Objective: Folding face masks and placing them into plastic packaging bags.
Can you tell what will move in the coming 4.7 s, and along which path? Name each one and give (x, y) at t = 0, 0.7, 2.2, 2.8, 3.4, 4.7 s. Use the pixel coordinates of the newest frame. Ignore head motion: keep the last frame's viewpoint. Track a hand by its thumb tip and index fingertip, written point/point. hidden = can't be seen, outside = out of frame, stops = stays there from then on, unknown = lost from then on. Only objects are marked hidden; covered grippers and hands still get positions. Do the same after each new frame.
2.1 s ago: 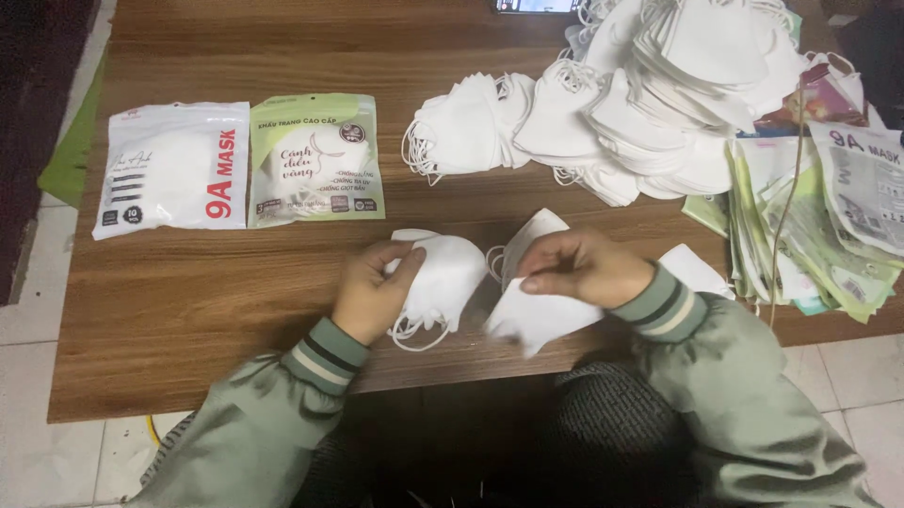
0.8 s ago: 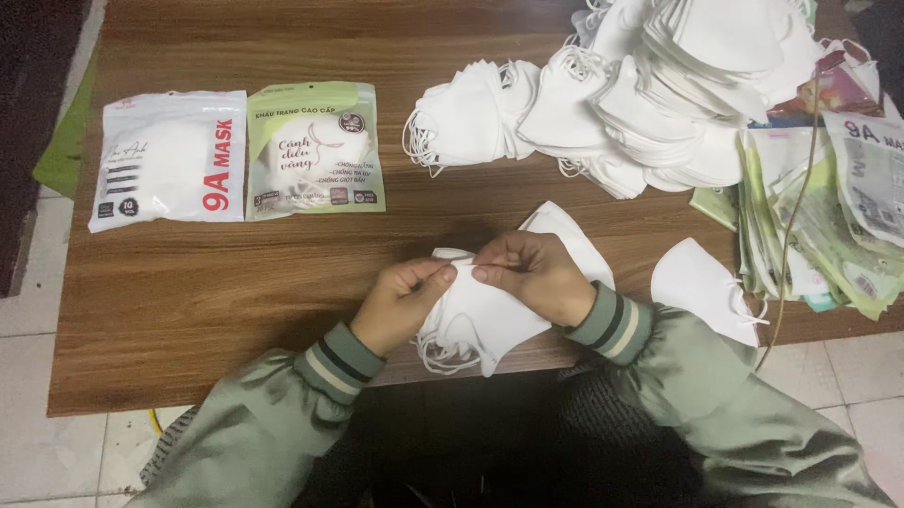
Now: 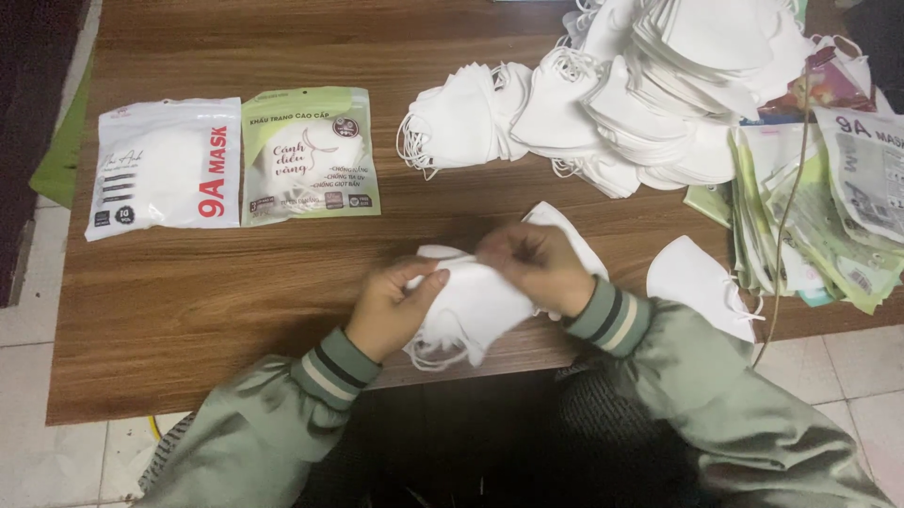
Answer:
thick stack of white face masks: (455, 310) (435, 279) (433, 282) (452, 309) (456, 312) (444, 286)
white folded face mask: (565, 240) (546, 263) (545, 266) (490, 309) (491, 312) hidden
left hand: (442, 275)/(443, 270) (406, 250)/(406, 244) (407, 249)/(406, 245) (442, 269)/(441, 263) (449, 276)/(456, 273) (424, 260)/(417, 254)
right hand: (479, 249)/(480, 246) (554, 241)/(564, 242) (544, 235)/(549, 227) (471, 279)/(473, 267) (468, 278)/(472, 264) (541, 245)/(560, 221)

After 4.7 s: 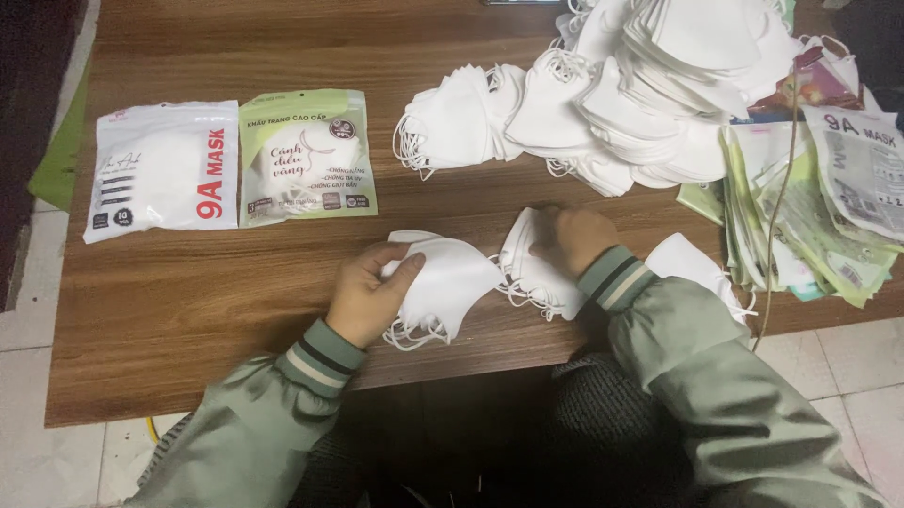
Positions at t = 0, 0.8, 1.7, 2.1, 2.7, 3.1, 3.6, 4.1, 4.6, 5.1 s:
thick stack of white face masks: (441, 285) (430, 276) (450, 312) (453, 312) (439, 283) (432, 281) (426, 276) (450, 306) (455, 308) (449, 289)
white folded face mask: (544, 261) (546, 285) (483, 312) (483, 314) hidden hidden hidden hidden hidden hidden
white folded face mask: hidden hidden (549, 248) (549, 248) (549, 248) (536, 264) (533, 291) (487, 304) (489, 300) hidden
left hand: (420, 259)/(414, 254) (406, 249)/(402, 246) (449, 271)/(456, 268) (450, 280)/(449, 274) (417, 256)/(410, 249) (410, 254)/(407, 248) (405, 248)/(402, 245) (445, 271)/(443, 268) (452, 274)/(446, 266) (424, 258)/(420, 253)
right hand: (536, 244)/(554, 220) (526, 249)/(524, 242) (464, 280)/(467, 268) (460, 279)/(467, 269) (536, 250)/(553, 225) (544, 249)/(552, 231) (531, 259)/(523, 253) (469, 274)/(471, 266) (464, 275)/(468, 267) (534, 241)/(554, 231)

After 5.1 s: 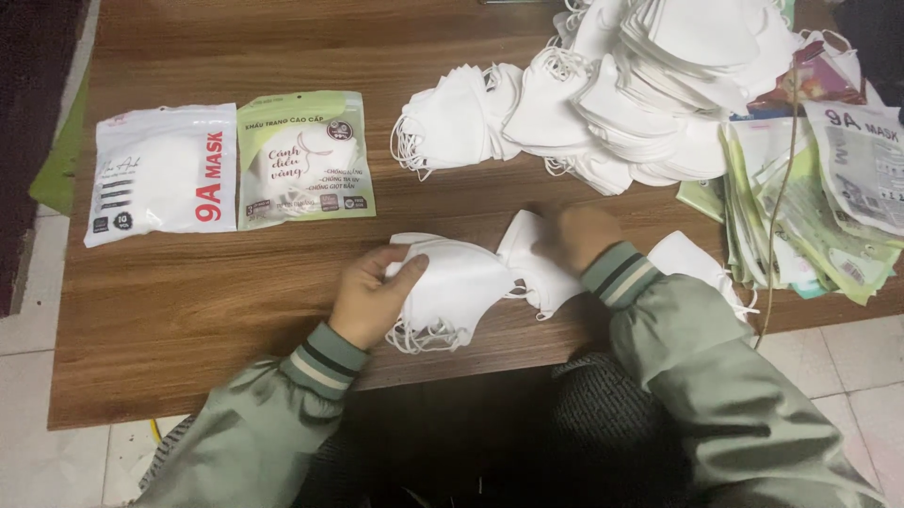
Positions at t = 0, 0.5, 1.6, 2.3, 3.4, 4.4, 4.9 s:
thick stack of white face masks: (446, 289) (447, 290) (444, 288) (435, 283) (453, 308) (448, 290) (436, 285)
white folded face mask: (540, 261) (540, 261) (535, 259) (536, 279) (479, 303) hidden hidden
white folded face mask: hidden hidden hidden hidden (539, 232) (528, 250) (528, 269)
left hand: (422, 259)/(417, 253) (423, 259)/(418, 253) (418, 256)/(415, 252) (412, 251)/(410, 248) (457, 282)/(451, 269) (425, 258)/(418, 253) (423, 255)/(413, 250)
right hand: (532, 241)/(552, 230) (537, 245)/(543, 224) (532, 231)/(535, 216) (542, 231)/(537, 218) (463, 269)/(469, 266) (535, 229)/(540, 213) (533, 236)/(532, 217)

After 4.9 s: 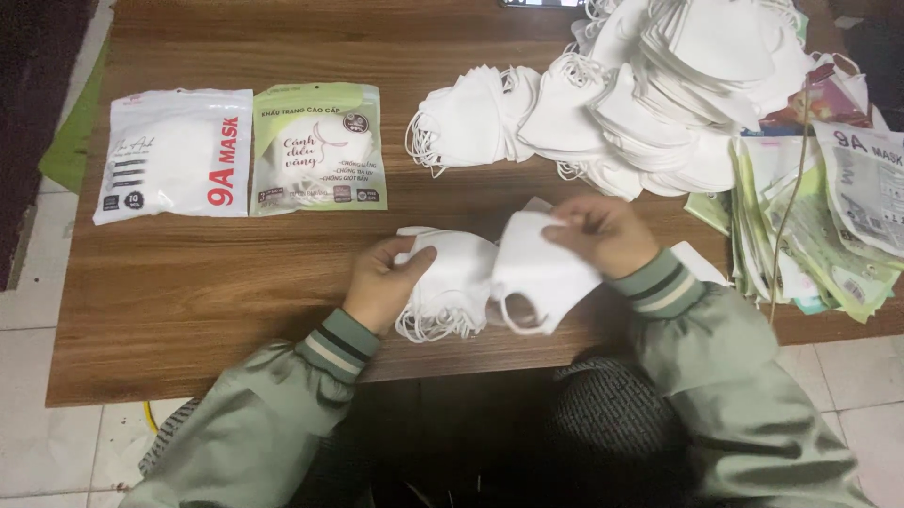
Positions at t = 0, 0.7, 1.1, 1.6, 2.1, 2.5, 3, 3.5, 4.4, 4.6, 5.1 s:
thick stack of white face masks: (446, 282) (457, 300) (468, 297) (463, 292) (461, 288) (458, 293) (474, 300) (464, 289) (371, 225) (402, 248) (449, 287)
small stack of white face masks: (412, 231) (412, 231) (412, 231) (412, 231) (412, 231) (412, 231) (412, 231) (440, 244) (462, 255) (558, 205) (591, 196)
white folded face mask: (541, 271) (492, 299) (485, 295) hidden hidden hidden hidden hidden hidden hidden hidden
white folded face mask: (537, 207) (537, 207) (537, 207) (547, 240) (556, 202) (528, 290) (498, 299) hidden hidden hidden hidden
left hand: (436, 251)/(425, 246) (457, 263)/(455, 253) (451, 263)/(442, 254) (447, 257)/(440, 253) (437, 256)/(425, 245) (444, 253)/(442, 245) (456, 259)/(460, 247) (443, 252)/(436, 220) (353, 223)/(343, 185) (386, 239)/(381, 209) (422, 233)/(425, 216)
right hand: (548, 238)/(547, 220) (479, 267)/(481, 257) (482, 251)/(483, 248) (533, 238)/(554, 201) (581, 181)/(584, 175) (515, 253)/(512, 244) (484, 259)/(488, 256) (469, 274)/(474, 259) (469, 303)/(456, 264) (557, 248)/(559, 213) (472, 288)/(463, 265)

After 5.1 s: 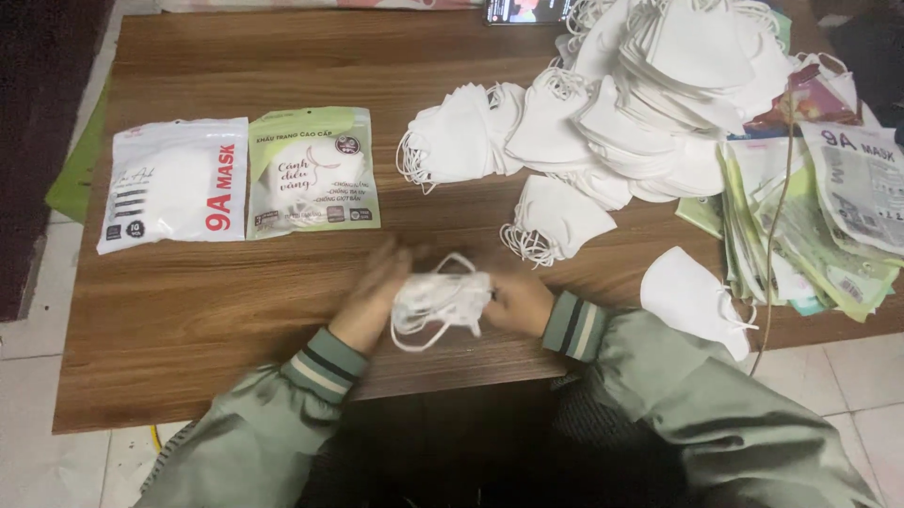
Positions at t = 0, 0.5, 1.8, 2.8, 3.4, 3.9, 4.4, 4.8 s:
thick stack of white face masks: (441, 301) (446, 281) (467, 264) (470, 271) stops
left hand: (407, 250)/(413, 232) (414, 249)/(431, 246) (455, 257)/(464, 233) (455, 262)/(471, 235) (456, 261)/(476, 237) (461, 256)/(476, 246) (464, 256)/(484, 238) (460, 257)/(478, 241)
right hand: (465, 300)/(455, 278) (455, 299)/(454, 276) (516, 257)/(502, 229) (509, 267)/(502, 241) (518, 252)/(505, 239) (504, 265)/(494, 235) (505, 265)/(494, 231) (510, 259)/(493, 236)

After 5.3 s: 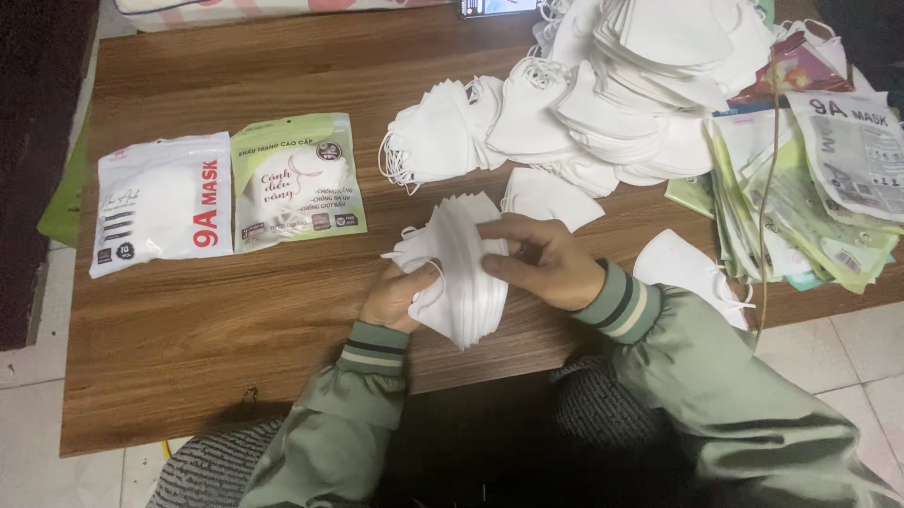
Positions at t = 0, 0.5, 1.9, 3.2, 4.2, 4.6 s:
right hand: (486, 265)/(474, 236) (491, 251)/(475, 230) (484, 265)/(472, 194) (483, 266)/(464, 220) (493, 260)/(472, 240) (487, 266)/(467, 239)

